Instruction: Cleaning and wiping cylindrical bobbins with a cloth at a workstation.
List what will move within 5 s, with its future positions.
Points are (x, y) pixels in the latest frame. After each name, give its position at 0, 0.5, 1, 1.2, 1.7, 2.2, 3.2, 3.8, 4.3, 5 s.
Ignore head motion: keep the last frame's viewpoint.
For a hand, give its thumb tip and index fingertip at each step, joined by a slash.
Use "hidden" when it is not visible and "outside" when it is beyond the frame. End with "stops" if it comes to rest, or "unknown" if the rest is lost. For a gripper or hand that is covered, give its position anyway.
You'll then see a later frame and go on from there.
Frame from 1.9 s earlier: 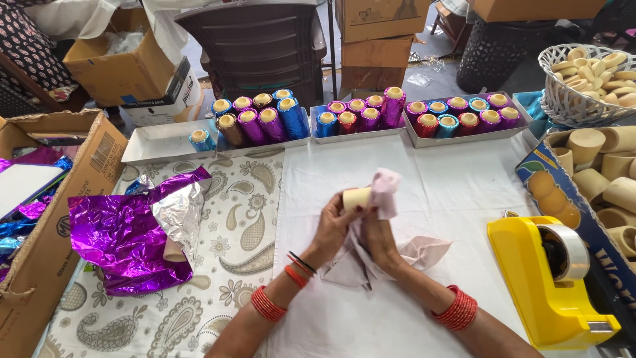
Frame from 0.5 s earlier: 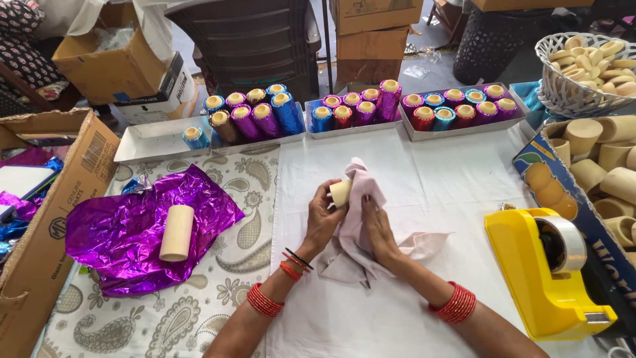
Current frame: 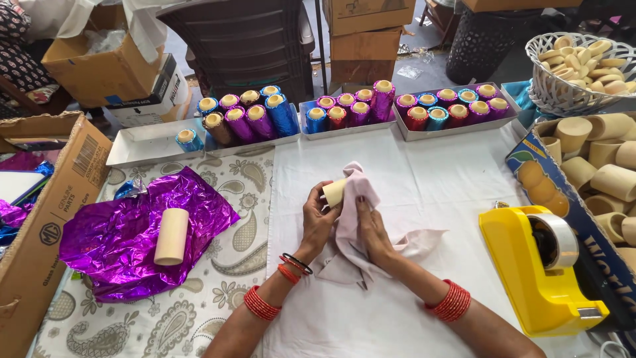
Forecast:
short pale wooden bobbin: (335, 192) (355, 202) (351, 201) (349, 201) (336, 195) (346, 197) (352, 206) (345, 204) hidden hidden
pale pink cloth: (354, 231) (384, 226) (351, 239) (366, 239) (354, 239) (360, 239) (365, 240) (360, 239) stops
left hand: (344, 205)/(336, 182) (355, 213)/(342, 185) (336, 198)/(336, 186) (343, 201)/(343, 183) (340, 199)/(346, 195) (335, 197)/(340, 191) (347, 208)/(347, 194) (342, 205)/(352, 200) (337, 219)/(341, 203) (343, 207)/(336, 189)
right hand: (377, 192)/(360, 191) (421, 169)/(407, 165) (343, 216)/(348, 189) (365, 191)/(352, 195) (347, 217)/(347, 192) (358, 203)/(353, 192) (369, 200)/(355, 192) (359, 209)/(353, 189) (332, 234)/(336, 197) (346, 210)/(343, 202)

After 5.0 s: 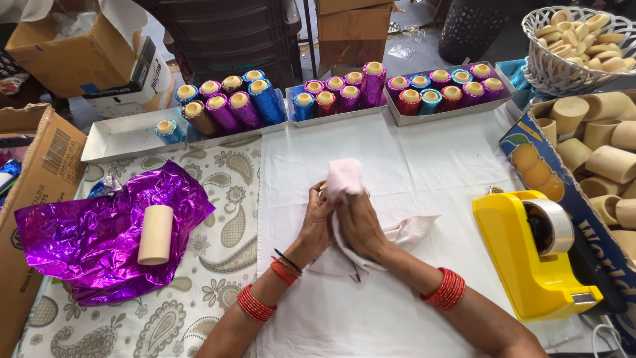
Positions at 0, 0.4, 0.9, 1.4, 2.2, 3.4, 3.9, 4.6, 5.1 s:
short pale wooden bobbin: hidden hidden (340, 196) (340, 201) (319, 187) (324, 198) (328, 189) (330, 191) (327, 195)
left hand: (335, 197)/(328, 179) (320, 188)/(328, 179) (329, 190)/(340, 182) (334, 191)/(346, 186) (320, 186)/(313, 174) (322, 186)/(325, 187) (322, 188)/(323, 183) (316, 182)/(328, 191) (311, 180)/(324, 191)
right hand: (339, 201)/(336, 193) (346, 196)/(340, 175) (359, 182)/(343, 187) (362, 184)/(349, 190) (356, 188)/(353, 169) (337, 216)/(339, 200) (336, 209)/(342, 190) (340, 207)/(345, 191) (341, 212)/(344, 198)

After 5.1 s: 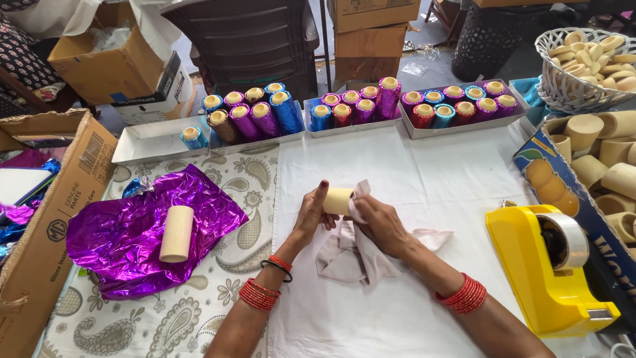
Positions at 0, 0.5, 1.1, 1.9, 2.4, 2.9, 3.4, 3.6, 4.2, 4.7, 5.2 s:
left hand: (324, 185)/(335, 198) (331, 189)/(330, 192) (336, 189)/(335, 192) (343, 199)/(338, 185) (341, 200)/(334, 186) (343, 203)/(334, 182) (345, 204)/(334, 179) (330, 193)/(335, 199) (327, 191)/(339, 191) (329, 191)/(337, 199) (327, 187)/(333, 202)

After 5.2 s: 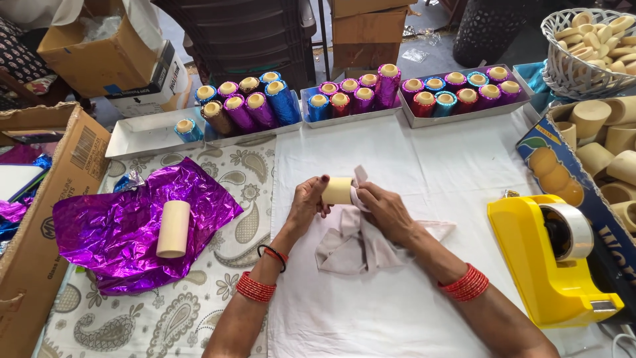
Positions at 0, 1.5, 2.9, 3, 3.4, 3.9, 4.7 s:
short pale wooden bobbin: (337, 191) (329, 180) (352, 189) (349, 191) (347, 192) (340, 188) (337, 184)
pale pink cloth: (364, 237) (373, 219) (365, 231) (359, 230) (357, 228) (354, 232) (349, 235)
left hand: (323, 177)/(330, 192) (334, 186)/(332, 172) (341, 189)/(347, 177) (340, 187)/(350, 179) (342, 187)/(354, 174) (340, 191)/(349, 185) (337, 184)/(341, 178)
right hand: (359, 209)/(358, 194) (385, 170)/(386, 157) (369, 177)/(351, 171) (362, 183)/(354, 164) (362, 189)/(357, 162) (350, 196)/(357, 163) (341, 205)/(348, 170)

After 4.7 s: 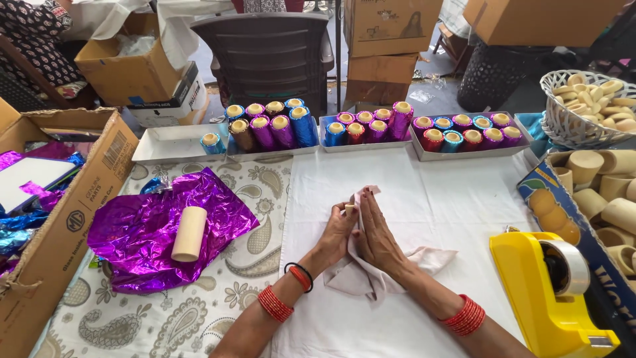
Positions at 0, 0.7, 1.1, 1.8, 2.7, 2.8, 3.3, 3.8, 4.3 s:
short pale wooden bobbin: (350, 209) (345, 210) (362, 220) (351, 210) (356, 212) (356, 212) (366, 222) (361, 211) (373, 227)
pale pink cloth: (361, 259) (360, 262) (373, 254) (362, 260) (365, 265) (364, 261) (379, 256) (378, 257) (384, 263)
left hand: (350, 208)/(354, 203) (349, 206)/(353, 198) (357, 214)/(362, 202) (348, 207)/(361, 201) (348, 207)/(359, 206) (357, 213)/(365, 208) (351, 210)/(370, 209) (352, 207)/(364, 202) (376, 239)/(378, 216)
right hand: (355, 229)/(365, 195) (355, 228)/(359, 197) (381, 208)/(369, 188) (356, 232)/(366, 199) (357, 232)/(364, 198) (365, 225)/(372, 193) (384, 206)/(372, 205) (390, 206)/(395, 201) (394, 204)/(384, 207)

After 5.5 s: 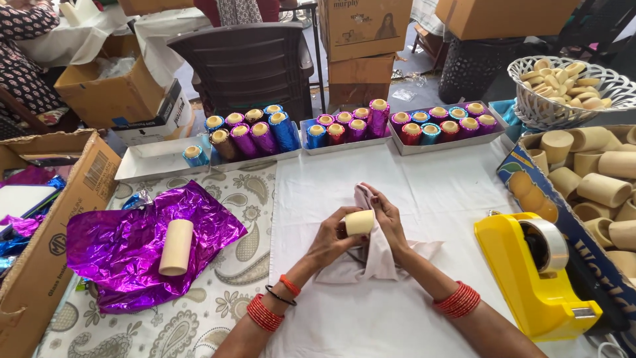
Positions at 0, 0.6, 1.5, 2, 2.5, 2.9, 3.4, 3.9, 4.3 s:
short pale wooden bobbin: (360, 223) (360, 228) (333, 213) (353, 232) (348, 222) (326, 206) (334, 218) (345, 223) (336, 216)
pale pink cloth: (374, 251) (368, 255) (352, 259) (364, 260) (360, 263) (351, 263) (348, 259) (358, 255) (354, 257)
left hand: (363, 236)/(360, 210) (364, 242)/(364, 215) (343, 221)/(327, 202) (354, 227)/(363, 226) (357, 234)/(349, 213) (327, 209)/(325, 202) (342, 215)/(342, 210) (354, 224)/(349, 215) (347, 217)/(343, 213)
right hand: (373, 199)/(362, 186) (371, 202)/(356, 194) (352, 227)/(349, 206) (363, 208)/(360, 210) (363, 217)/(362, 204) (361, 231)/(355, 220) (347, 230)/(348, 198) (364, 212)/(358, 191) (361, 215)/(355, 198)

